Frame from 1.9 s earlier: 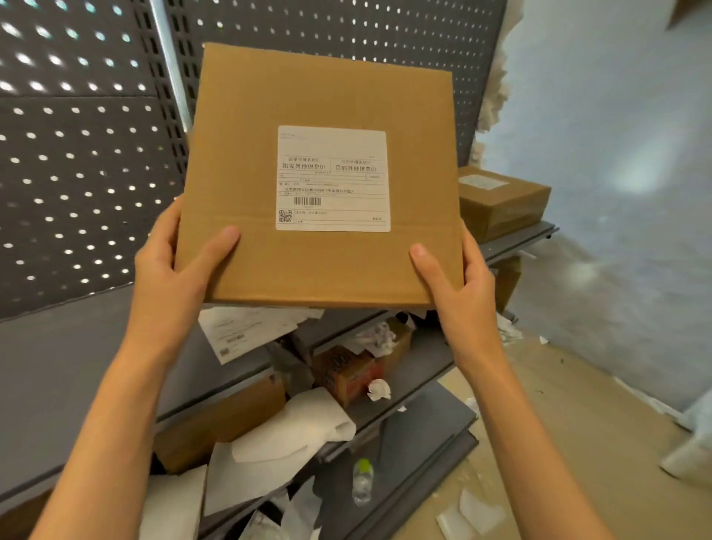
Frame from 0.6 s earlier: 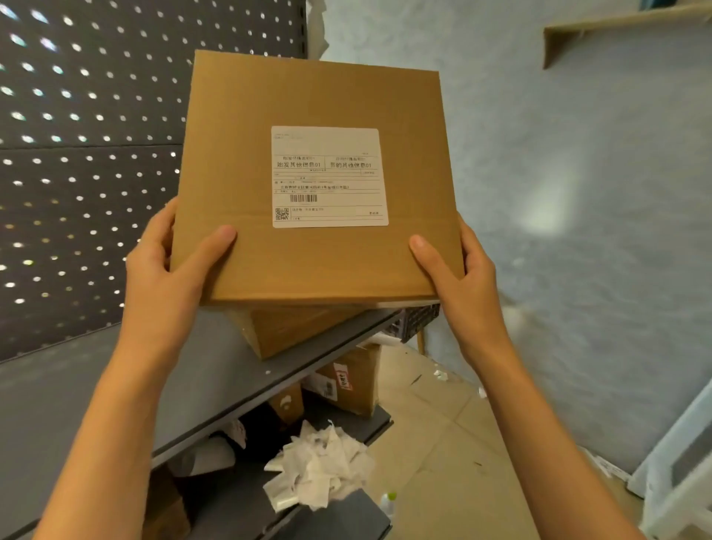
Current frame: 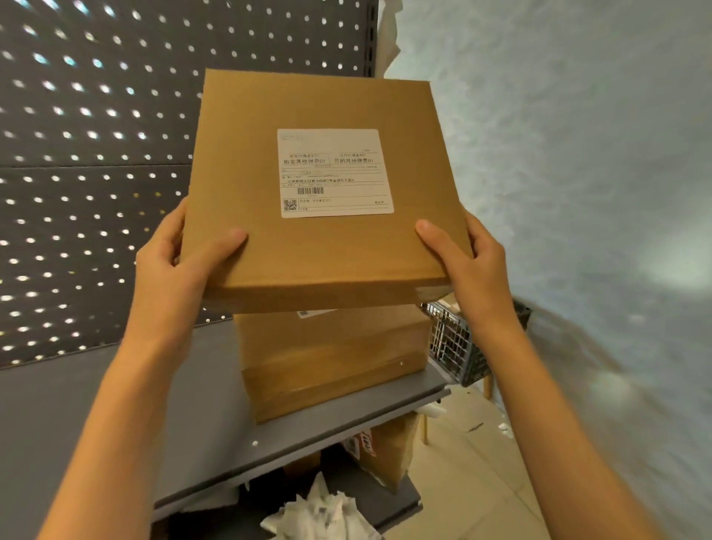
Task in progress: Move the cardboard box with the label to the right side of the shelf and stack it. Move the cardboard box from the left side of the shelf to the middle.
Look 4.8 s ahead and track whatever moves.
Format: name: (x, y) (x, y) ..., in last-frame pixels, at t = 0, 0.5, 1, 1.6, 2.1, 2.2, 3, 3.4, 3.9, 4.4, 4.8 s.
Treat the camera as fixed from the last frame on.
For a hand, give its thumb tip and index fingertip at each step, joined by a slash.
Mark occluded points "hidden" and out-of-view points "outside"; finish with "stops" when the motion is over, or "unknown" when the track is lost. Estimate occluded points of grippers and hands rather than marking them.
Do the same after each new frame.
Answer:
cardboard box: (326, 191) (321, 261) (317, 280) (313, 285) (313, 283) (312, 283) (315, 256) stops
left hand: (243, 231)/(222, 190) (268, 262)/(236, 241) (264, 266)/(239, 255) (259, 260)/(236, 256) (258, 255)/(231, 255) (259, 255)/(232, 255) (281, 324)/(252, 311) (192, 466)/(160, 443) unknown
right hand: (420, 221)/(432, 196) (412, 239)/(428, 217) (398, 242)/(407, 230) (387, 241)/(393, 236) (384, 239)/(391, 234) (385, 240)/(393, 234) (427, 281)/(427, 255) (376, 367)/(379, 335) outside/(23, 489) unknown

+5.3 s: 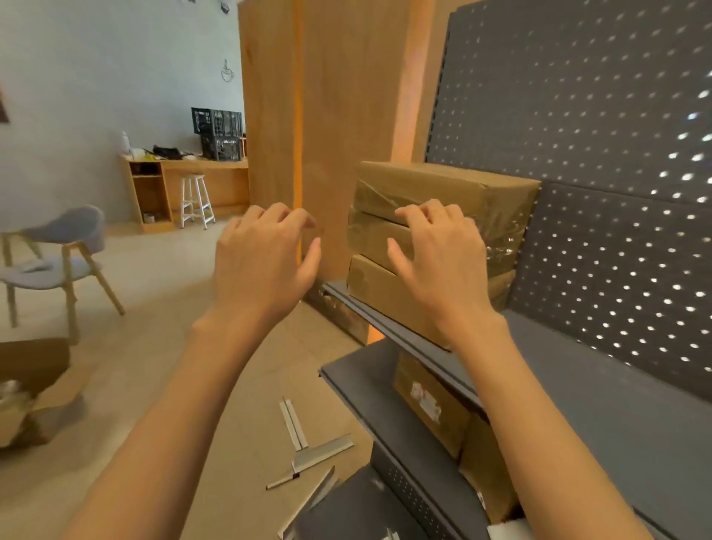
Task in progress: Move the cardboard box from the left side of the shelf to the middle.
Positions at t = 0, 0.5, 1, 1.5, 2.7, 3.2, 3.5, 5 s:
cardboard box: (447, 195) (447, 195) (447, 195) (438, 201) (581, 189) (671, 287) (633, 342) (614, 378)
left hand: (316, 236)/(307, 224) (333, 178)/(331, 174) (362, 139)/(379, 158) (383, 154)/(393, 167) (475, 156)/(484, 159) (571, 239)/(559, 232) (544, 292)/(538, 281) (552, 332)/(545, 293)
right hand: (395, 238)/(406, 219) (370, 174)/(380, 163) (443, 155)/(484, 138) (464, 165)/(469, 186) (669, 189)/(667, 215) outside outside outside

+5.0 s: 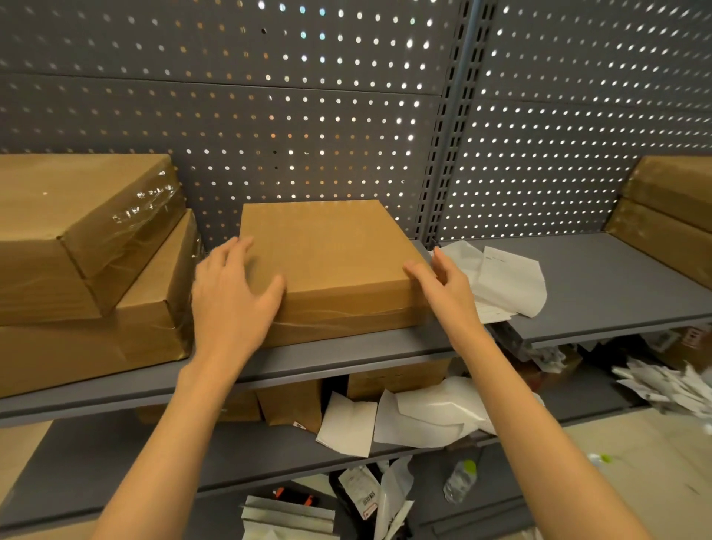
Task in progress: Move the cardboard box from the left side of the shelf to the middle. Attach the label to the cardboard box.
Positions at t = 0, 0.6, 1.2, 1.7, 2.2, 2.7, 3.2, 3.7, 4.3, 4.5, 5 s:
cardboard box: (332, 267) (304, 273) stops
printed shipping label: hidden hidden hidden hidden hidden (536, 272) (540, 226) (507, 184) (521, 204) (516, 215) (515, 225)
white backing paper strip: (497, 281) (497, 281) (523, 267) (524, 269) (512, 262) (502, 267) (562, 289) (564, 249) (512, 239) (501, 242) (535, 254)
left hand: (280, 268)/(249, 230) (416, 252)/(404, 243) (488, 266)/(490, 246) (495, 266)/(491, 260) (492, 227)/(497, 225) (466, 223)/(463, 215) (526, 207)/(489, 182) (483, 196)/(469, 189) (497, 214)/(470, 203) (514, 190)/(507, 161) (526, 182)/(524, 178)
right hand: (410, 258)/(435, 242) (496, 262)/(499, 240) (505, 281)/(494, 265) (513, 257)/(495, 267) (512, 272)/(477, 236) (508, 242)/(501, 237) (547, 185)/(545, 181) (543, 193)/(553, 176) (536, 194)/(535, 184) (524, 200)/(524, 192) (517, 202)/(518, 206)

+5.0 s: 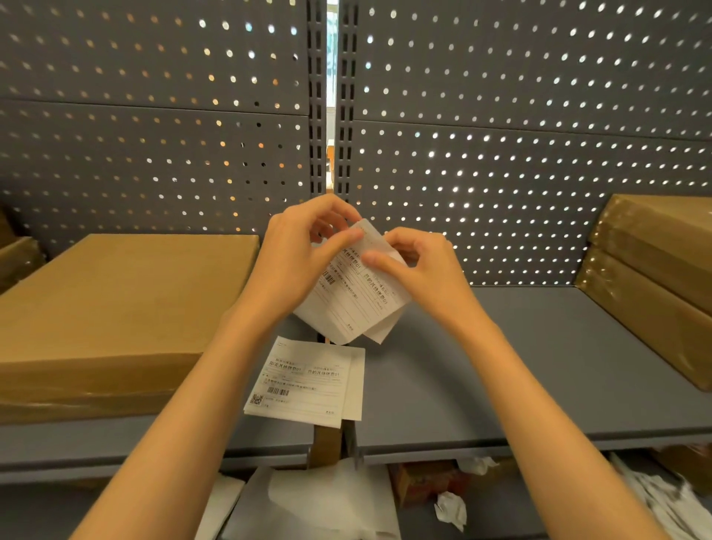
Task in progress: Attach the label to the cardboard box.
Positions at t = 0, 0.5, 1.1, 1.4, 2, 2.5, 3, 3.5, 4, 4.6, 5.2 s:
printed shipping label: (354, 283) (354, 283) (330, 251) (329, 250) (326, 246) (318, 210) (291, 178) (260, 176) (308, 205) (325, 227) (248, 220)
white backing paper strip: (373, 326) (382, 320) (337, 317) (341, 312) (353, 306) (354, 291) (347, 273) (353, 281) (358, 288) (352, 283) (352, 283)
left hand: (363, 227)/(362, 222) (359, 223)/(361, 223) (301, 195)/(303, 197) (302, 194)/(303, 195) (296, 188)/(296, 189) (268, 174)/(270, 175) (231, 157)/(234, 158) (215, 154)/(215, 150) (260, 187)/(259, 172) (282, 216)/(279, 190) (195, 202)/(193, 184)
right hand: (364, 253)/(365, 257) (364, 249)/(368, 266) (386, 244)/(381, 233) (389, 246)/(381, 236) (392, 251)/(383, 240) (398, 257)/(388, 250) (409, 260)/(405, 253) (424, 257)/(415, 251) (426, 252)/(420, 235) (368, 228)/(376, 209) (299, 214)/(311, 202)

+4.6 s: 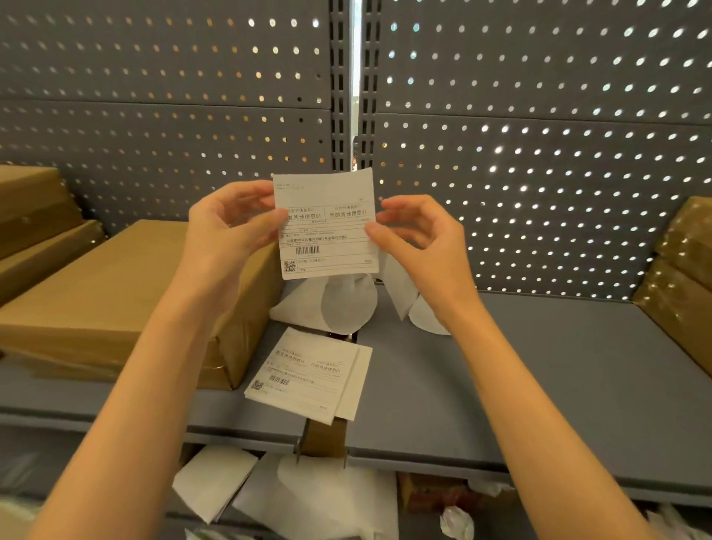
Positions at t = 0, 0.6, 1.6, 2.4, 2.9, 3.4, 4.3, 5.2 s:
printed shipping label: (326, 224) (255, 214) (172, 235) (173, 260) (171, 262) (177, 261) (175, 266) (168, 265)
left hand: (284, 211)/(283, 186) (205, 195)/(206, 178) (142, 215)/(144, 209) (146, 244)/(151, 236) (148, 246)/(144, 236) (154, 248)/(153, 243) (148, 232)/(139, 225) (131, 244)/(147, 227)
right hand: (369, 226)/(381, 207) (304, 210)/(315, 198) (206, 227)/(203, 228) (200, 251)/(197, 249) (202, 253)/(198, 254) (206, 254)/(214, 265) (212, 239)/(222, 255) (187, 248)/(215, 234)

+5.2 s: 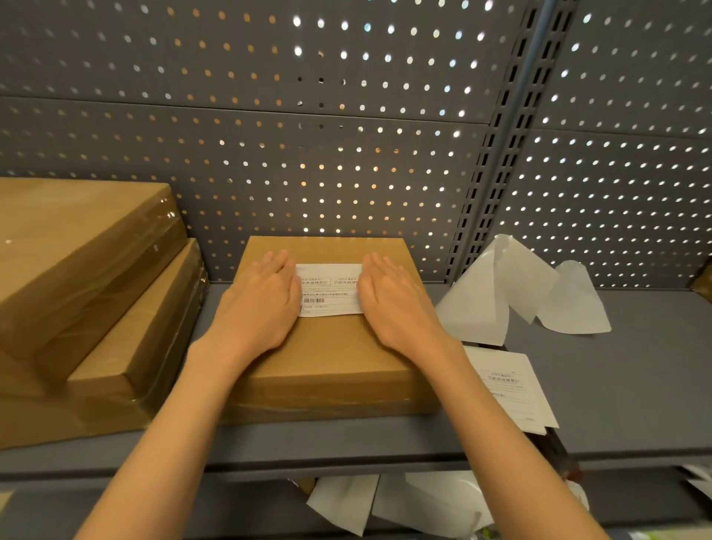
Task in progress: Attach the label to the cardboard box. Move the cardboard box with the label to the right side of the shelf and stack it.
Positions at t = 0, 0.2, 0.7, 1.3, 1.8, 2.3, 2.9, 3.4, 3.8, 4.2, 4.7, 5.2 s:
cardboard box: (328, 325) (328, 325) (328, 325) (328, 325) (328, 325) (329, 330) (416, 267) outside outside outside outside outside
printed shipping label: (329, 289) (332, 277) (332, 290) (332, 290) (332, 290) (336, 292) (433, 237) outside outside outside outside outside
left hand: (297, 272)/(292, 249) (330, 292)/(332, 265) (293, 296)/(290, 265) (307, 323)/(308, 290) (266, 318)/(243, 290) (261, 327)/(250, 320) (327, 303)/(311, 262) (640, 336)/(586, 263) outside outside outside outside
right hand: (364, 274)/(366, 253) (330, 296)/(328, 272) (370, 294)/(367, 284) (361, 322)/(359, 300) (402, 318)/(414, 286) (411, 326)/(422, 312) (537, 333)/(566, 296) outside outside outside outside outside

